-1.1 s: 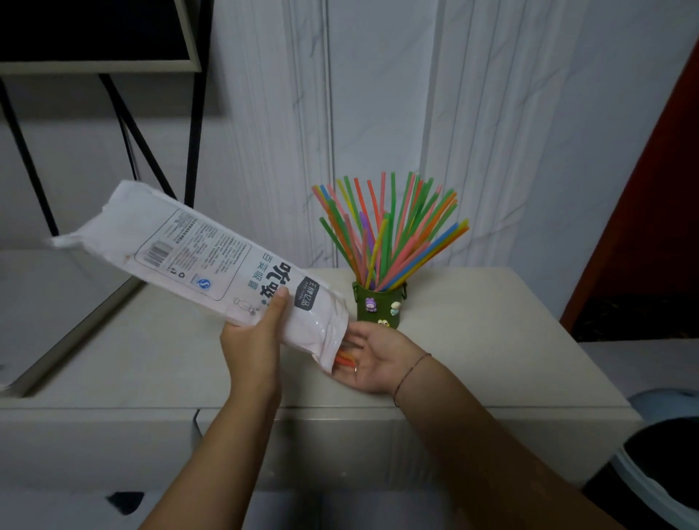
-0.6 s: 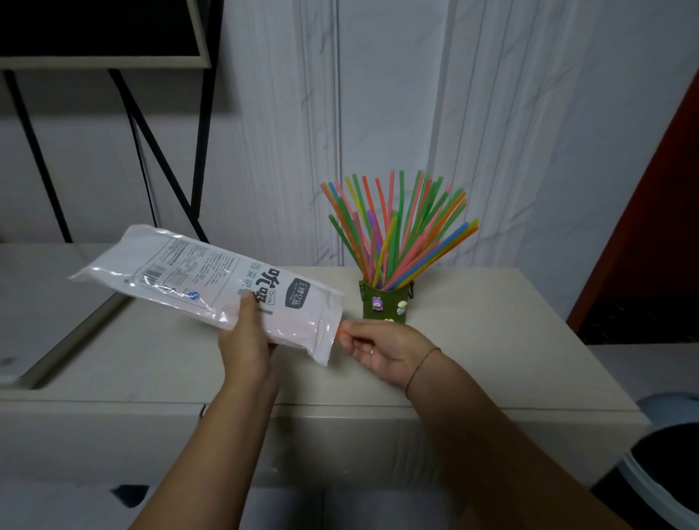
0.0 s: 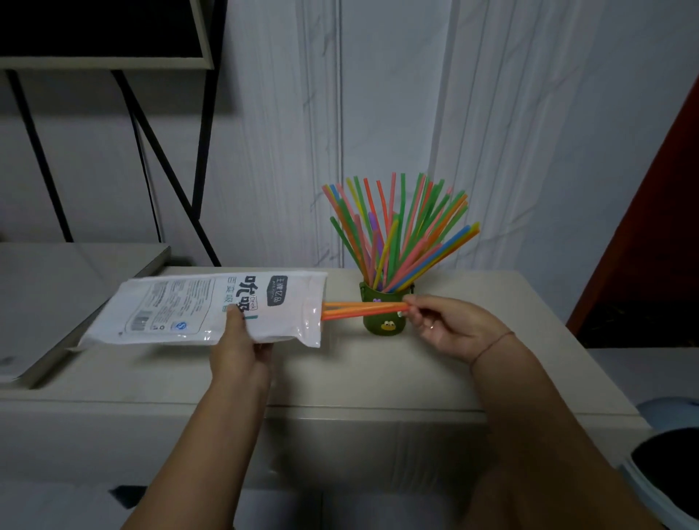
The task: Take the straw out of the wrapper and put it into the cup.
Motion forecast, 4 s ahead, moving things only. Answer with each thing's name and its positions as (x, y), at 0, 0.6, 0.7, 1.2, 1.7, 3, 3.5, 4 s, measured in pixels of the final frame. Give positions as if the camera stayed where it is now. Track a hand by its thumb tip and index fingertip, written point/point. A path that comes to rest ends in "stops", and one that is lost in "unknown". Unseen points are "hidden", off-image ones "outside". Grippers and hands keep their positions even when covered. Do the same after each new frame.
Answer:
white plastic straw wrapper: (210, 309) (222, 315) (221, 315) (227, 320) (243, 311) (248, 314) (264, 307) (268, 305)
bunch of orange straws: (344, 310) (363, 301) (363, 299) (361, 301) (374, 295) (474, 246) (426, 246) (424, 251)
left hand: (244, 300)/(242, 301) (254, 302)/(247, 304) (253, 302)/(247, 304) (253, 305)/(249, 306) (274, 300)/(267, 301) (276, 303)/(265, 301) (285, 299)/(274, 295) (292, 300)/(285, 293)
right hand: (404, 301)/(403, 301) (393, 282)/(379, 289) (394, 279)/(376, 287) (377, 291)/(362, 290) (360, 292)/(351, 289) (453, 246)/(445, 251) (401, 276)/(394, 285) (412, 262)/(409, 269)

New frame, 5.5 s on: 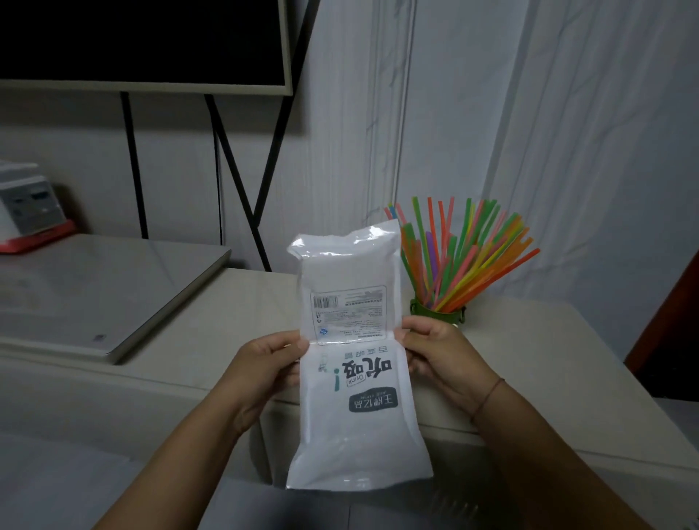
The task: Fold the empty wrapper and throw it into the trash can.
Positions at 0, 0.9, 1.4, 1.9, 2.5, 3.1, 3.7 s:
white plastic straw wrapper: (354, 352) (362, 399) (357, 386) (371, 361) outside outside outside
left hand: (308, 343)/(320, 341) (328, 350)/(342, 357) (322, 341)/(333, 344) (350, 362)/(351, 357) outside/(696, 448) outside outside
right hand: (393, 333)/(380, 327) (399, 328)/(381, 328) (382, 347)/(372, 340) (394, 347)/(385, 340) outside outside outside

